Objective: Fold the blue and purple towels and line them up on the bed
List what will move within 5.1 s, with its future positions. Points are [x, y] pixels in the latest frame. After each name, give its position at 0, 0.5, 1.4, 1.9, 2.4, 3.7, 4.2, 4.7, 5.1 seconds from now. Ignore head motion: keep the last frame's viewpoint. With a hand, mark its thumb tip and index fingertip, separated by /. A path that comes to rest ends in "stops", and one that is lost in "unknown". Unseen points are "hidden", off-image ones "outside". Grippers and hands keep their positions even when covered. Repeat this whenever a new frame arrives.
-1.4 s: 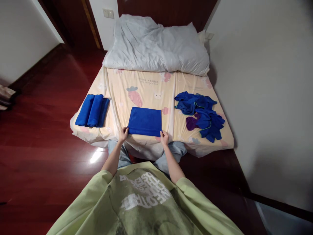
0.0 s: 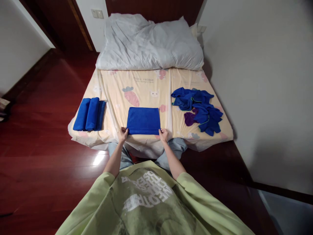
left hand: [128, 129]/[126, 130] [127, 129]/[128, 130] [129, 135]/[131, 129] [126, 133]/[129, 129] [126, 132]/[128, 128] [126, 129]/[127, 131] stops
right hand: [160, 129]/[160, 130] [160, 130]/[159, 131] [157, 135]/[157, 129] [159, 135]/[157, 129] [159, 133]/[156, 128] [160, 128]/[160, 132] stops

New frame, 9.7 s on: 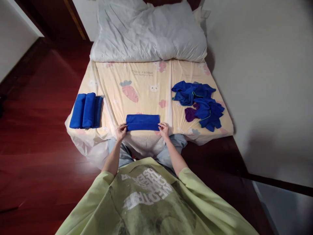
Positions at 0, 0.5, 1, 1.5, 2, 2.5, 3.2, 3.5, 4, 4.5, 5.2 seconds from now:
blue towel: [143, 123] [143, 123] [143, 122] [143, 126] [143, 126] [144, 126] [143, 125] [142, 126] [115, 118] [103, 115] [103, 112]
left hand: [126, 126]/[128, 126] [129, 130]/[128, 125] [127, 126]/[126, 125] [125, 124]/[126, 127] [126, 124]/[125, 125] [128, 127]/[130, 125] [129, 127]/[132, 123] [127, 130]/[131, 126] [111, 136]/[114, 131] [104, 132]/[106, 126] [117, 148]/[120, 143]
right hand: [159, 127]/[157, 124] [158, 131]/[157, 124] [160, 125]/[160, 127] [160, 124]/[161, 127] [159, 124]/[160, 128] [159, 126]/[160, 125] [157, 129]/[156, 126] [158, 124]/[156, 122] [123, 100]/[120, 101] [104, 100]/[103, 103] [136, 125]/[133, 121]

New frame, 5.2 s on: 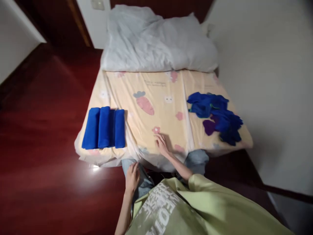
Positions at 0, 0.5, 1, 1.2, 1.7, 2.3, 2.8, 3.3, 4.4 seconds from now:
purple towel: [209, 127] [209, 127] [209, 127] [210, 125] [201, 123] [171, 138] [170, 140] [180, 139] [171, 138]
crumpled blue towel: [223, 122] [223, 122] [223, 122] [223, 122] [223, 122] [223, 122] [185, 126] [234, 95] [225, 119]
left hand: [137, 170]/[140, 162] [152, 168]/[153, 167] [163, 178]/[164, 178] [161, 178]/[163, 177] [164, 171]/[163, 168] [166, 154]/[167, 150] [162, 160]/[165, 156] [165, 156]/[163, 153] [140, 141]/[139, 138]
right hand: [157, 141]/[153, 136] [201, 147]/[199, 144] [207, 134]/[208, 130] [208, 131]/[208, 128] [195, 135]/[192, 127] [177, 149]/[174, 143] [186, 132]/[180, 130] [244, 105]/[243, 102] [214, 124]/[211, 122]

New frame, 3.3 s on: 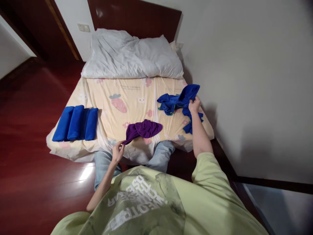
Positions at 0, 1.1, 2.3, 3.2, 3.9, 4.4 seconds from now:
purple towel: [142, 130] [128, 127] [111, 144] [86, 151] [99, 138] [131, 123]
crumpled blue towel: [188, 95] [177, 112] stops
left hand: [125, 143]/[126, 142] [85, 120]/[88, 121] unknown
right hand: [189, 100]/[189, 98] [168, 116]/[167, 115] [125, 135]/[116, 134] [136, 136]/[132, 135] [158, 109]/[158, 110] unknown

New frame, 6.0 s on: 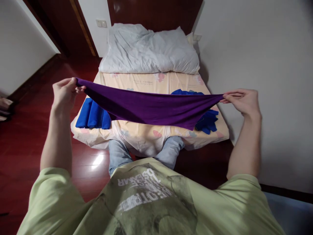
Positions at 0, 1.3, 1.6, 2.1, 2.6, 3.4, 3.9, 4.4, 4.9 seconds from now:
purple towel: [151, 109] [145, 92] [146, 112] [146, 117] [145, 116] [146, 114] [146, 114] [147, 115] [149, 120]
crumpled blue towel: [202, 119] [202, 119] [202, 119] [202, 119] [202, 119] [187, 92] [189, 98] stops
left hand: [76, 76]/[78, 83] [78, 82]/[83, 90] [106, 124]/[106, 125] [120, 129]/[121, 128] [148, 127]/[149, 122] [147, 130]/[149, 124] [147, 130]/[148, 124] [147, 130]/[148, 125] [126, 108]/[126, 105]
right hand: [220, 95]/[224, 95] [209, 99]/[213, 101] [186, 126]/[187, 127] [184, 127]/[184, 126] [179, 114]/[178, 111] [180, 104]/[181, 101] [174, 106]/[175, 107] [178, 107]/[180, 106] [177, 109]/[180, 107]

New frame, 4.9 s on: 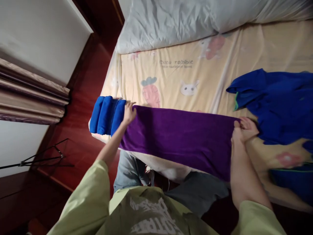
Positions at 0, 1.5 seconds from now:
purple towel: [169, 137] [175, 132]
left hand: [138, 113]/[140, 108] [134, 116]/[135, 112]
right hand: [233, 120]/[241, 118] [242, 123]/[256, 118]

